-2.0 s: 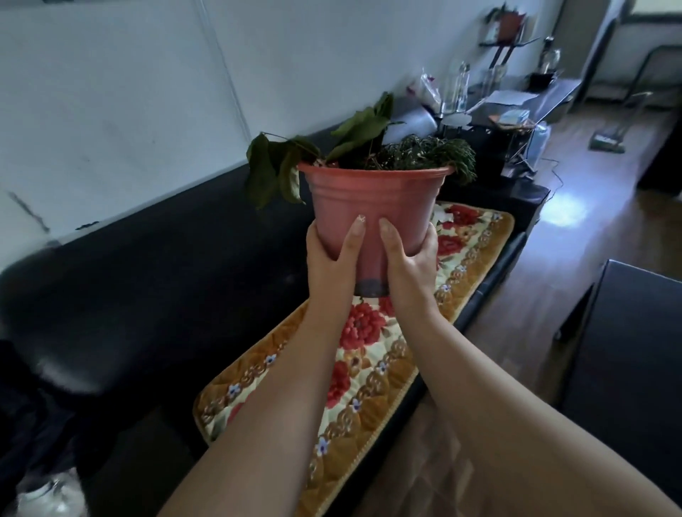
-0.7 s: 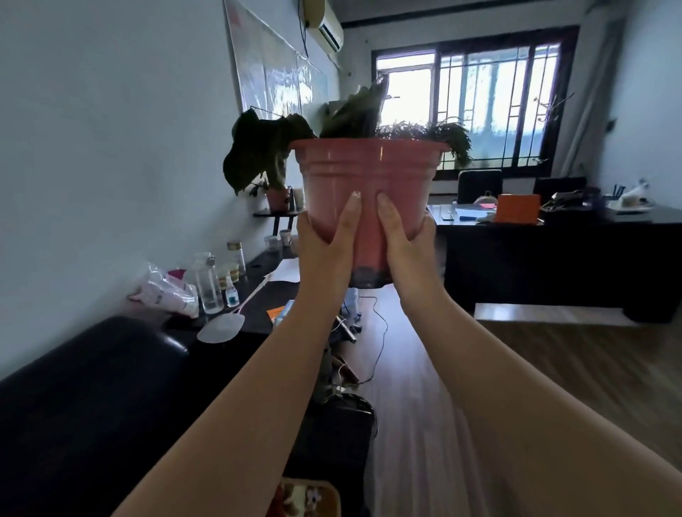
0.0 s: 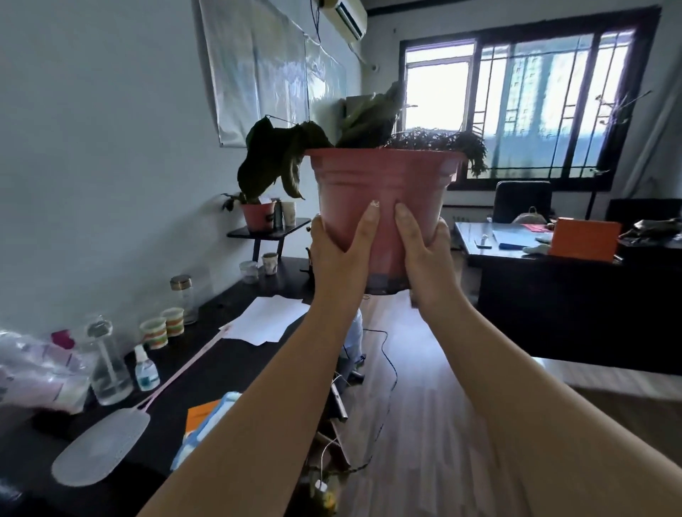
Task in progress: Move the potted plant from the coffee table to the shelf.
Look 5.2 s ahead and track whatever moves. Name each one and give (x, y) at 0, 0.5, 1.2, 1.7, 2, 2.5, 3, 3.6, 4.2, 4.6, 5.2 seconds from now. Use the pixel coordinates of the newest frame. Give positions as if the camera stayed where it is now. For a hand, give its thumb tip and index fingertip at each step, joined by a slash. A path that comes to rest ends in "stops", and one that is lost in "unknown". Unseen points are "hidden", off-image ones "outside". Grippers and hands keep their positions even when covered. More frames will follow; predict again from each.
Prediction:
red plastic pot with leafy plant: (384, 203) (420, 177) (385, 164) (361, 167) (345, 169) (315, 173) (287, 191) (283, 203) stops
left hand: (383, 205)/(348, 200) (419, 176)/(401, 176) (390, 163)/(373, 164) (364, 166)/(353, 166) (350, 167)/(340, 168) (318, 174)/(306, 174) (291, 192)/(279, 193) (293, 201)/(276, 206) (298, 200)/(282, 208) (290, 206)/(278, 210) (292, 205)/(280, 208)
right hand: (384, 202)/(410, 208) (425, 179)/(429, 183) (390, 166)/(390, 166) (365, 168)/(363, 168) (350, 168)/(344, 169) (323, 174)/(317, 173) (297, 192)/(288, 192) (291, 205)/(283, 204) (291, 205)/(288, 201) (294, 209)/(289, 208) (298, 208)/(292, 202)

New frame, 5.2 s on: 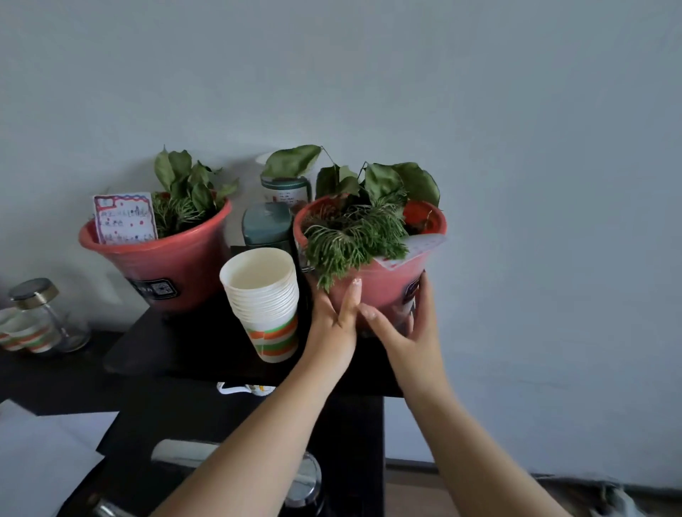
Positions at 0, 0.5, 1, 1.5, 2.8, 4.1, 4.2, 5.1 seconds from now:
white dotted card with red border: (410, 252) (388, 249) (356, 249) (331, 246) (320, 240) (372, 217) stops
left hand: (356, 279)/(322, 260) (369, 273)/(318, 253) (383, 300)/(321, 265) (368, 286)/(324, 247) (334, 304)/(325, 249) (354, 226)/(339, 194) (351, 228)/(334, 189) (330, 188)/(323, 178)
right hand: (359, 311)/(394, 264) (386, 283)/(393, 250) (394, 272)/(389, 251) (379, 280)/(392, 255) (325, 261)/(344, 237) (378, 194)/(383, 198) (382, 193)/(385, 200) (400, 204)/(421, 213)

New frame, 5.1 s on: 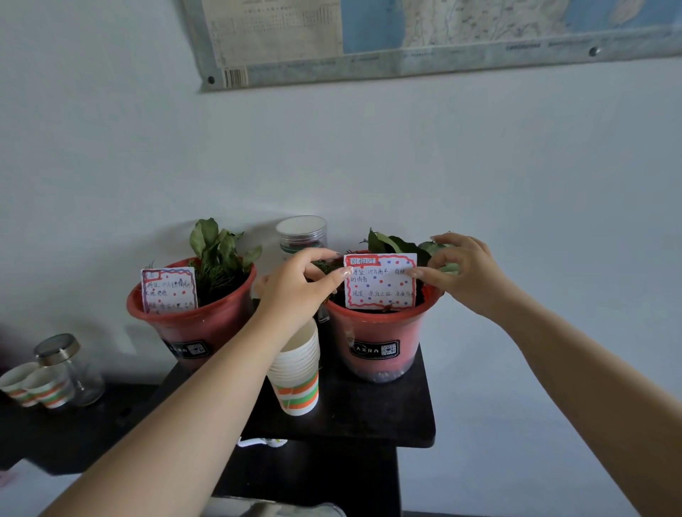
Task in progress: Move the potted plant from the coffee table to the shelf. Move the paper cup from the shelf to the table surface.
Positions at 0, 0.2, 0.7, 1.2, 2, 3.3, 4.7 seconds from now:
stack of striped paper cups: (295, 369) (295, 369) (295, 369) (295, 369) (295, 369) (164, 415) outside
left hand: (349, 262)/(342, 253) (349, 266)/(351, 272) (336, 271)/(334, 273) (343, 270)/(337, 273) (315, 272)/(312, 255) (172, 445)/(182, 406) outside
right hand: (407, 272)/(425, 279) (396, 266)/(405, 274) (377, 261)/(410, 260) (383, 262)/(415, 224) (329, 291)/(360, 229) (175, 400)/(188, 387) outside

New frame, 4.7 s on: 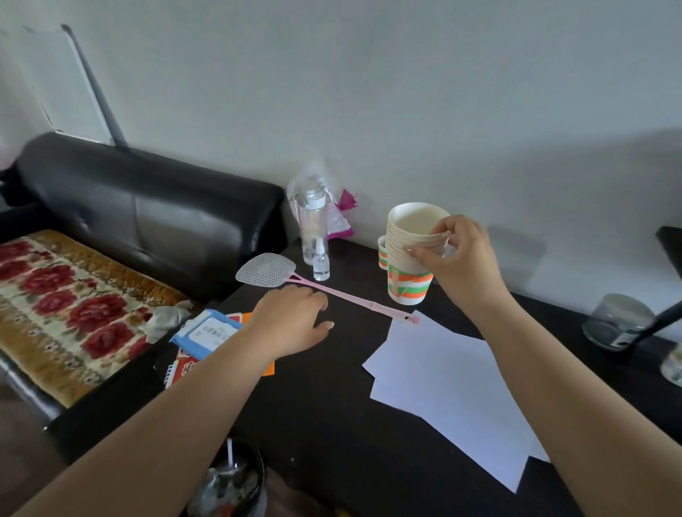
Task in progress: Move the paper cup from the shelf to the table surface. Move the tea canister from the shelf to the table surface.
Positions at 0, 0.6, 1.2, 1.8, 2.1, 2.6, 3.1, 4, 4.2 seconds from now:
stack of striped paper cups: (413, 254) (361, 233) stops
left hand: (336, 315)/(326, 298) (337, 267)/(334, 262) (345, 278)/(347, 271) (356, 288)/(354, 270) (353, 277)/(357, 263) (387, 217)/(387, 220) (681, 252)/(654, 246) outside outside
right hand: (411, 245)/(429, 226) (358, 231)/(373, 224) (349, 236)/(365, 234) (355, 234)/(370, 231) (351, 234)/(366, 224) (401, 218)/(407, 213) outside outside outside

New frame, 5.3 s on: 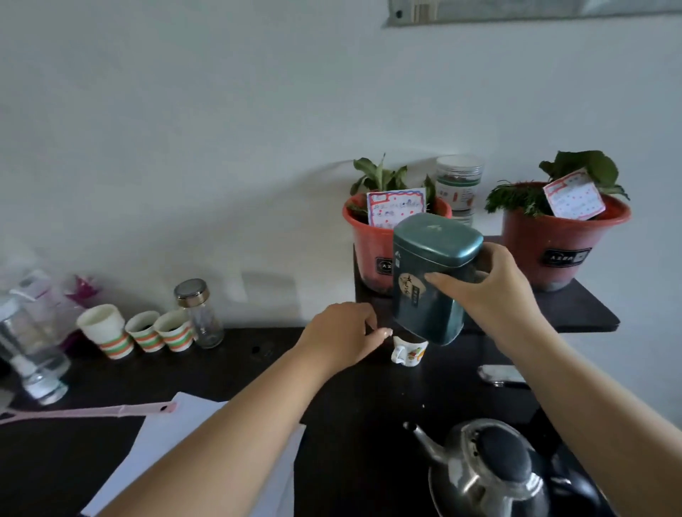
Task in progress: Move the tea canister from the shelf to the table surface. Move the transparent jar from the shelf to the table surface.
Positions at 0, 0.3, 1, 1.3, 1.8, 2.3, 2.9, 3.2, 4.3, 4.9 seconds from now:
dark green tea canister: (433, 279) (270, 307) (228, 312) (233, 320) stops
transparent labelled jar with white lid: (461, 219) (461, 219) (461, 219) (461, 219) (461, 219) (461, 219) (461, 219) (461, 219) (448, 232) (454, 234)
left hand: (388, 326)/(374, 325) (239, 372)/(231, 370) (201, 351)/(195, 354) (215, 366)/(207, 366) (219, 362)/(209, 361) (222, 370)/(216, 359) (246, 335)/(228, 353) (371, 316)/(357, 327) (470, 240)/(422, 228) (484, 230)/(438, 219)
right hand: (424, 273)/(465, 241) (257, 307)/(292, 238) (223, 306)/(236, 277) (232, 322)/(236, 295) (235, 315)/(239, 289) (233, 315)/(252, 279) (264, 297)/(281, 270) (414, 279)/(436, 261) (446, 192)/(459, 187) (439, 197)/(452, 188)

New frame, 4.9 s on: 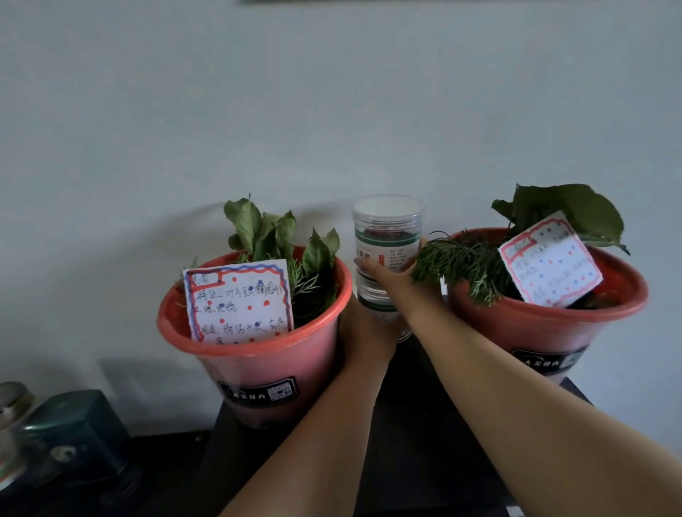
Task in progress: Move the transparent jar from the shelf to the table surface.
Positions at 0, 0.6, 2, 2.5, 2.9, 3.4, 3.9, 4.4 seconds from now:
transparent labelled jar with white lid: (388, 237) (394, 287) outside hidden outside (103, 425) (144, 451) (162, 456)
transparent labelled jar with white lid: (384, 306) (388, 359) outside outside outside (126, 444) (140, 447) (146, 449)
left hand: (423, 305)/(363, 281) (415, 374)/(366, 332) outside/(300, 395) outside outside (161, 451)/(130, 416) (166, 458)/(134, 410) (158, 459)/(147, 410)
right hand: (351, 256)/(374, 240) (353, 309)/(400, 281) (247, 388)/(345, 311) outside outside (136, 416)/(177, 350) (175, 448)/(206, 382) (184, 458)/(213, 393)

